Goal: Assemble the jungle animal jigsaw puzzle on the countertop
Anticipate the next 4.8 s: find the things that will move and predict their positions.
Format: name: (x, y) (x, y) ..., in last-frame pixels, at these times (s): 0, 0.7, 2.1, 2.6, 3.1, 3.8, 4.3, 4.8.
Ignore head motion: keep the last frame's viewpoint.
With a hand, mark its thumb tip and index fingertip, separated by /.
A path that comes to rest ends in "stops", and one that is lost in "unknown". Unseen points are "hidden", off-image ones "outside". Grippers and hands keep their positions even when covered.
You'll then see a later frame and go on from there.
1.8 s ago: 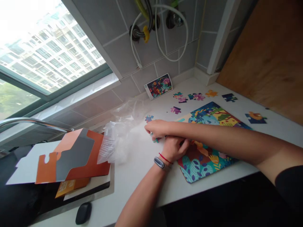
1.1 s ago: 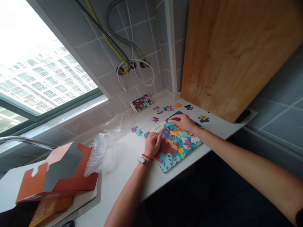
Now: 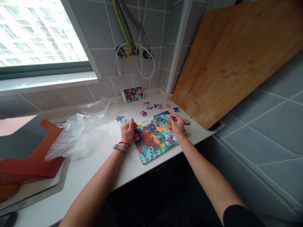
light teal puzzle piece: (169, 121) (168, 121) (165, 122) (161, 125) (154, 132) stops
left hand: (132, 119)/(137, 127) (125, 122)/(131, 123) (127, 119)/(132, 128) (132, 120)/(134, 130) (134, 121)/(136, 131) (133, 120)/(136, 130) (132, 120)/(135, 129) (132, 121)/(140, 125)
right hand: (169, 115)/(168, 116) (169, 115)/(168, 116) (164, 119)/(161, 119) (162, 120)/(160, 120) (153, 125)/(153, 123) (145, 117)/(143, 110) (147, 113)/(147, 110) (145, 115)/(150, 116)

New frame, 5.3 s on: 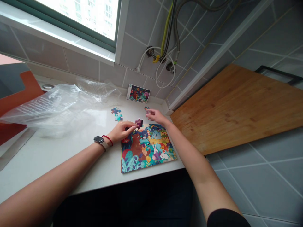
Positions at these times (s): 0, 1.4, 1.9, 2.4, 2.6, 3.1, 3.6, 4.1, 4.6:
dark purple puzzle piece: (139, 124) (137, 126) (140, 131) (142, 130) (141, 128) (141, 129) (141, 129) (141, 129) (143, 133)
pink and lilac puzzle piece: hidden (159, 117) (147, 128) (148, 130) (147, 130) (147, 131) (147, 132) (146, 132) (148, 126)
left hand: (137, 126)/(139, 128) (134, 125)/(137, 124) (137, 132)/(138, 130) (140, 134)/(138, 128) (141, 134)/(138, 125) (141, 132)/(139, 123) stops
right hand: (148, 113)/(148, 113) (158, 115)/(159, 114) (145, 123)/(146, 122) (147, 124)/(146, 122) (146, 124)/(145, 124) (145, 124)/(144, 124) (146, 124)/(144, 124) (145, 124)/(143, 124) (149, 123)/(147, 123)

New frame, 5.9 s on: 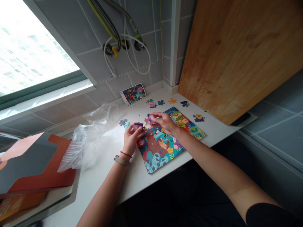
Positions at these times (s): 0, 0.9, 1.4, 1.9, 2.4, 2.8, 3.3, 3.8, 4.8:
dark purple puzzle piece: (138, 127) (144, 128) (142, 130) (149, 131) (154, 131) (161, 126) (158, 125) stops
pink and lilac puzzle piece: (150, 119) (148, 131) (146, 129) (153, 128) (161, 127) (172, 119) (176, 124) (173, 125) hidden
left hand: (142, 127)/(138, 124) (142, 127)/(144, 126) (142, 128)/(143, 131) (149, 130)/(151, 136) (154, 133)/(156, 133) (160, 129)/(163, 124) (156, 127)/(155, 118) stops
right hand: (150, 120)/(150, 115) (147, 128)/(147, 125) (172, 100)/(170, 102) (162, 123)/(158, 118) (162, 123)/(160, 122) (173, 118)/(169, 116) (174, 121)/(176, 119) (173, 122)/(173, 120) (165, 122)/(163, 120)

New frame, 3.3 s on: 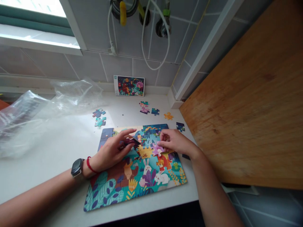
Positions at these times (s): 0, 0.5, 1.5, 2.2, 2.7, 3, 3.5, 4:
dark purple puzzle piece: (134, 142) (134, 141) (137, 140) (169, 119) (165, 132) (165, 131) (167, 137) (168, 138)
pink and lilac puzzle piece: (158, 149) (154, 148) hidden (155, 143) stops
left hand: (130, 143)/(136, 131) (131, 143)/(135, 132) (133, 144)/(135, 131) (135, 150)/(140, 150) stops
right hand: (158, 144)/(162, 142) (156, 143)/(157, 140) (146, 142)/(145, 137) (172, 118)/(176, 116) (163, 129)/(165, 128) (165, 129)/(165, 123) (168, 130)/(166, 128) (166, 135)/(170, 134)

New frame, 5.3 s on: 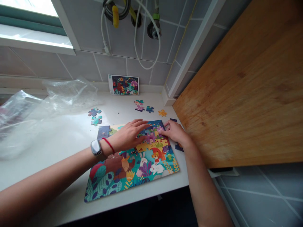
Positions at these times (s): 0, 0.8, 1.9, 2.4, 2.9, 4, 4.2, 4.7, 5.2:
dark purple puzzle piece: (160, 131) (162, 127) (165, 124) stops
left hand: (145, 138)/(150, 131) (154, 133)/(157, 125) (125, 129)/(127, 123) (125, 132)/(128, 126) (125, 133)/(128, 126) (126, 132)/(128, 127) (126, 132)/(127, 128) (126, 133)/(126, 128) (117, 125)/(118, 123)
right hand: (158, 133)/(164, 128) (161, 124)/(161, 119) (158, 129)/(156, 121) stops

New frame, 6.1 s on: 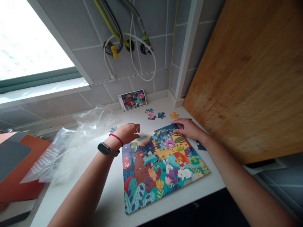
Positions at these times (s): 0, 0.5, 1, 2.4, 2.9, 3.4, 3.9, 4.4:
dark blue-green puzzle piece: (161, 115) (161, 115) (161, 115) (161, 115) (161, 114) (161, 113) (155, 128) (154, 131)
left hand: (138, 136)/(138, 133) (141, 111)/(139, 123) (143, 118)/(144, 127) (146, 127)/(149, 127) (145, 126)/(148, 126) (144, 125)/(147, 121) (149, 121)/(151, 124) (152, 131)/(151, 129)
right hand: (173, 131)/(170, 124) (173, 131)/(170, 124) (173, 131)/(170, 124) (175, 120)/(174, 121) (161, 118)/(158, 112) (158, 115)/(164, 113) (155, 126)/(156, 124) (153, 128)/(156, 126)

